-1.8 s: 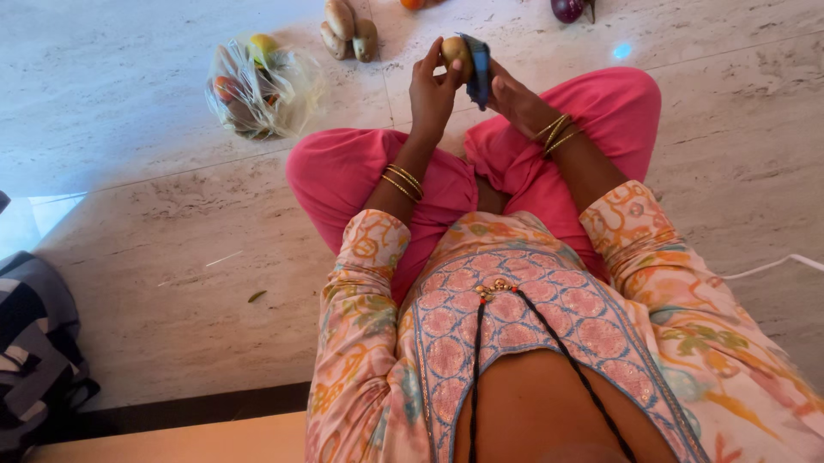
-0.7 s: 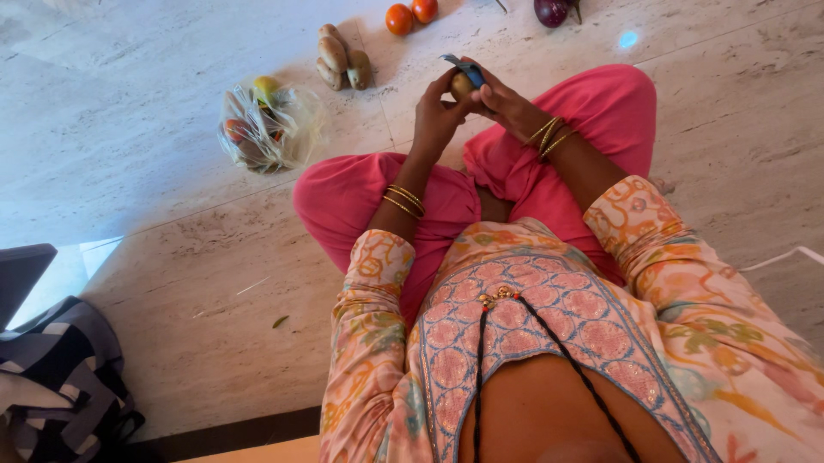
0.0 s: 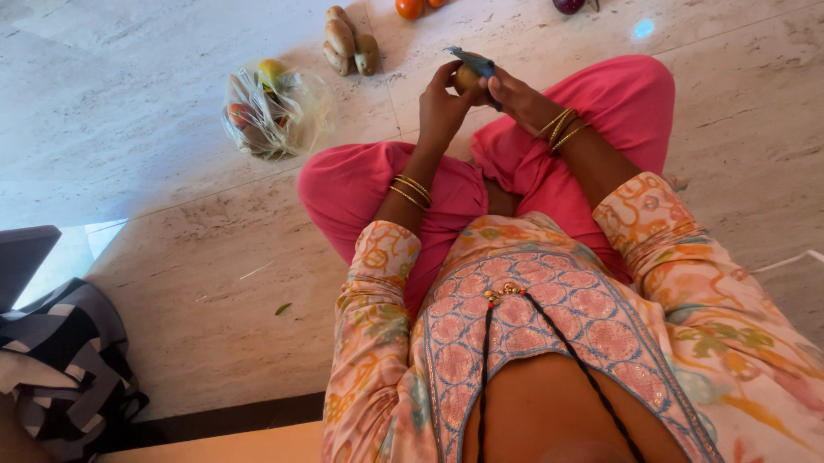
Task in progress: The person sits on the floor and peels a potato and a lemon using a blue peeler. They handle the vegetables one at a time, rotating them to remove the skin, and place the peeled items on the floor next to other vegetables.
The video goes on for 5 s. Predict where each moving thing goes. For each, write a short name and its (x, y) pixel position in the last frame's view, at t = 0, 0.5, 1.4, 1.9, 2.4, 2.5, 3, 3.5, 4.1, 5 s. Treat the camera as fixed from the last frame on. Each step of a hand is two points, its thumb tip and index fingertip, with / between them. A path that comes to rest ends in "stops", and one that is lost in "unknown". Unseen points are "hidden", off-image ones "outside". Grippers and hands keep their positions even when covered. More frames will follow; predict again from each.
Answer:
small brown potato: (466, 80) (453, 67) (490, 73) (466, 75) (458, 66) (458, 71) (473, 69) (478, 76) (456, 65) (457, 82)
blue cloth-like peeler: (479, 68) (475, 75) (495, 61) (481, 73) (477, 71) (477, 72) (487, 61) (486, 66) (478, 74) (472, 69)
left hand: (483, 81)/(458, 60) (467, 71)/(444, 46) (495, 98)/(488, 53) (477, 87)/(459, 56) (463, 71)/(448, 55) (470, 77)/(452, 63) (478, 82)/(451, 46) (491, 92)/(467, 54) (469, 77)/(444, 44) (453, 69)/(453, 64)
right hand: (492, 77)/(465, 65) (494, 81)/(465, 67) (514, 51)/(481, 60) (501, 68)/(470, 55) (499, 70)/(471, 53) (500, 68)/(471, 51) (501, 65)/(473, 56) (500, 69)/(477, 47) (497, 72)/(466, 59) (496, 74)/(469, 57)

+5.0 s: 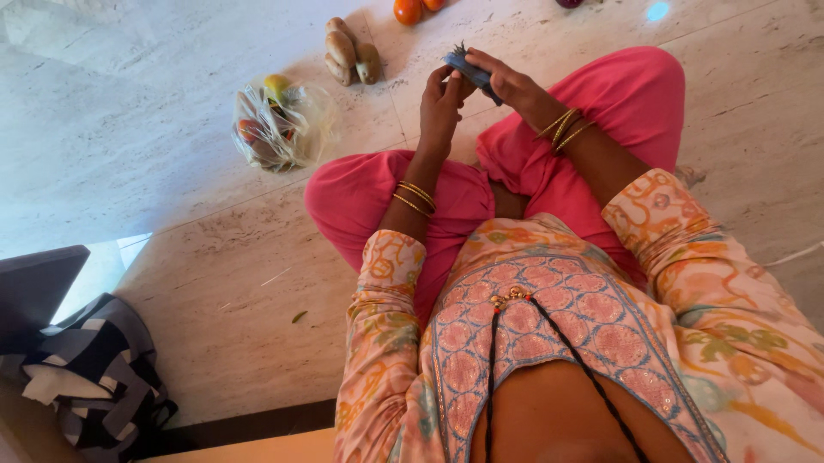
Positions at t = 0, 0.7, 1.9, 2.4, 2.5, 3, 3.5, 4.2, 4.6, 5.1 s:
small brown potato: (461, 85) (473, 74) (471, 75) (477, 78) (477, 77) (483, 81) (477, 83) (483, 94) (461, 75) (479, 82)
blue cloth-like peeler: (474, 73) (493, 74) (480, 66) (478, 65) (479, 65) (483, 62) (482, 74) (480, 79) (475, 80) (484, 75)
left hand: (456, 73)/(456, 67) (465, 73)/(463, 59) (485, 80)/(466, 72) (490, 84)/(470, 64) (488, 82)/(468, 61) (496, 85)/(480, 62) (484, 85)/(471, 73) (496, 103)/(480, 78) (470, 74)/(451, 66) (479, 83)/(468, 73)
right hand: (497, 78)/(471, 60) (509, 63)/(483, 50) (503, 72)/(475, 50) (497, 70)/(472, 51) (497, 70)/(472, 51) (503, 63)/(476, 51) (496, 72)/(475, 59) stops

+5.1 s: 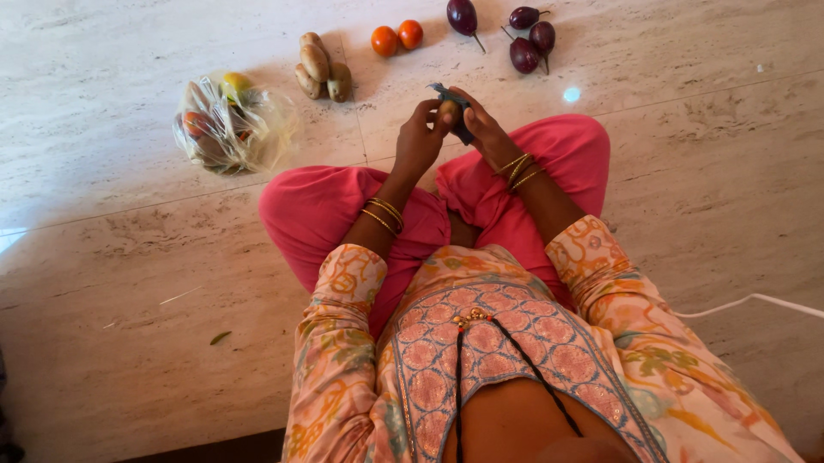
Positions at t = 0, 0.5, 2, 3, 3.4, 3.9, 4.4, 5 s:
left hand: (449, 114)/(438, 103) (454, 121)/(436, 99) (450, 114)/(433, 100) (455, 124)/(440, 103) (453, 124)/(438, 105) (460, 131)/(444, 111) (448, 119)/(433, 105) (463, 128)/(447, 107)
right hand: (470, 106)/(452, 90) (467, 109)/(450, 90) (464, 108)/(444, 90) (467, 108)/(447, 93) (457, 122)/(447, 93) (461, 119)/(446, 96) (457, 122)/(446, 92) (464, 114)/(448, 93)

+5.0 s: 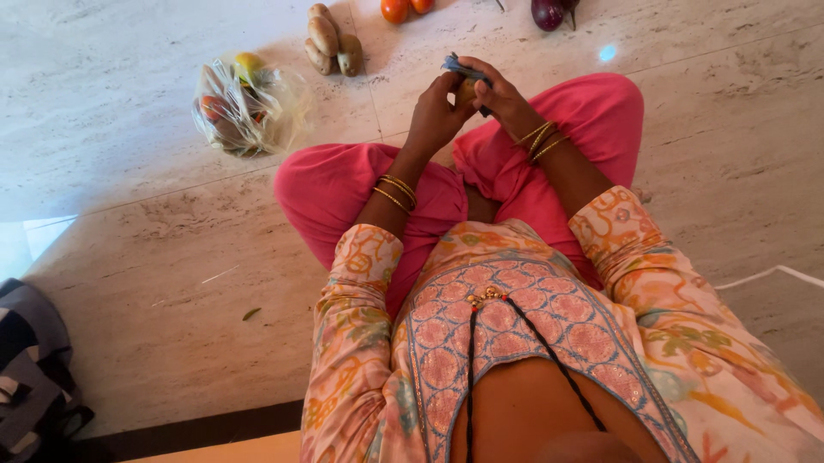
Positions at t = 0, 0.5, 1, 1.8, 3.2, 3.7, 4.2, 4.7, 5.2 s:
small brown potato: (467, 93) (448, 88) (463, 94) (463, 90) (466, 93) (466, 91) (439, 84) (449, 90) (440, 89)
left hand: (478, 100)/(462, 78) (461, 88)/(444, 82) (477, 100)/(460, 83) (477, 97)/(461, 77) (477, 104)/(464, 79) (472, 99)/(461, 79) (445, 82)/(434, 71) (460, 92)/(446, 74) (446, 87)/(438, 80)
right hand: (478, 85)/(461, 63) (472, 91)/(457, 66) (476, 84)/(458, 65) (477, 80)/(458, 60) (485, 70)/(457, 61) (490, 66)/(462, 62) (483, 74)/(460, 67) (470, 79)/(467, 66) (456, 100)/(451, 61)

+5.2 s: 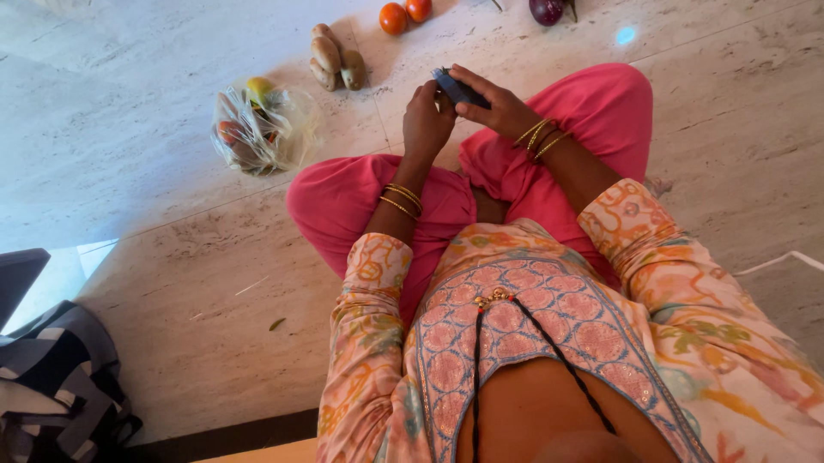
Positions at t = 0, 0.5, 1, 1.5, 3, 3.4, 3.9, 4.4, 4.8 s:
small brown potato: (444, 99) (467, 104) (465, 98) (446, 99) (455, 103) (456, 97) (453, 82) (442, 80) (446, 89)
left hand: (450, 97)/(442, 91) (481, 111)/(465, 93) (475, 106)/(460, 84) (459, 96)/(440, 92) (469, 104)/(449, 89) (468, 102)/(448, 76) (460, 89)/(442, 68) (455, 86)/(429, 61) (464, 90)/(441, 75)
right hand: (459, 109)/(452, 72) (473, 82)/(460, 81) (476, 80)/(459, 75) (471, 96)/(458, 76) (478, 96)/(462, 86) (477, 86)/(462, 70) (478, 83)/(465, 71) (470, 96)/(460, 73) (473, 94)/(460, 74)

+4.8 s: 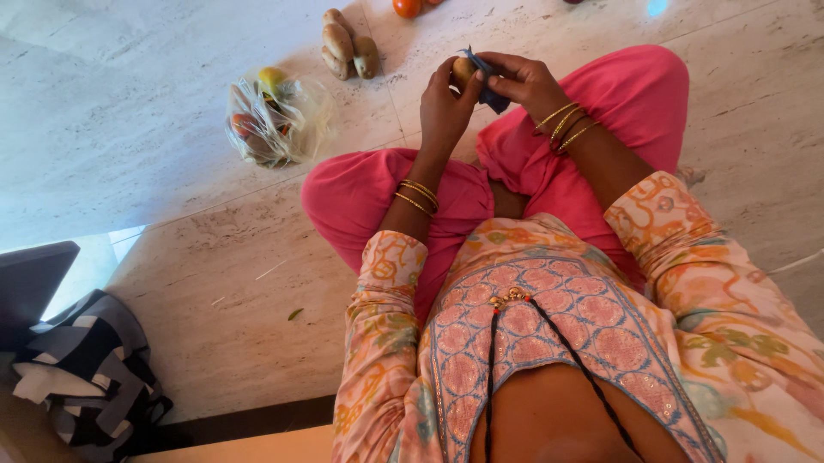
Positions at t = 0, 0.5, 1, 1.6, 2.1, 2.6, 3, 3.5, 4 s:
small brown potato: (463, 73) (475, 71) (481, 83) (472, 68) (467, 58) (360, 62) (431, 62) (475, 81) (495, 99)
blue cloth-like peeler: (488, 80) (494, 74) (493, 74) (501, 68) (486, 70) (512, 65) (503, 66) (483, 68) (489, 80)
left hand: (482, 74)/(458, 58) (492, 79)/(467, 55) (497, 98)/(473, 64) (485, 68)/(467, 75) (473, 62)/(475, 81) (356, 68)/(344, 59) (418, 66)/(427, 66) (479, 82)/(488, 88) (495, 96)/(497, 96)
right hand: (491, 79)/(478, 57) (498, 62)/(481, 54) (497, 74)/(486, 62) (506, 64)/(498, 46) (493, 90)/(487, 51) (513, 66)/(514, 46) (516, 72)/(508, 49) (491, 92)/(478, 52) (502, 81)/(487, 77)

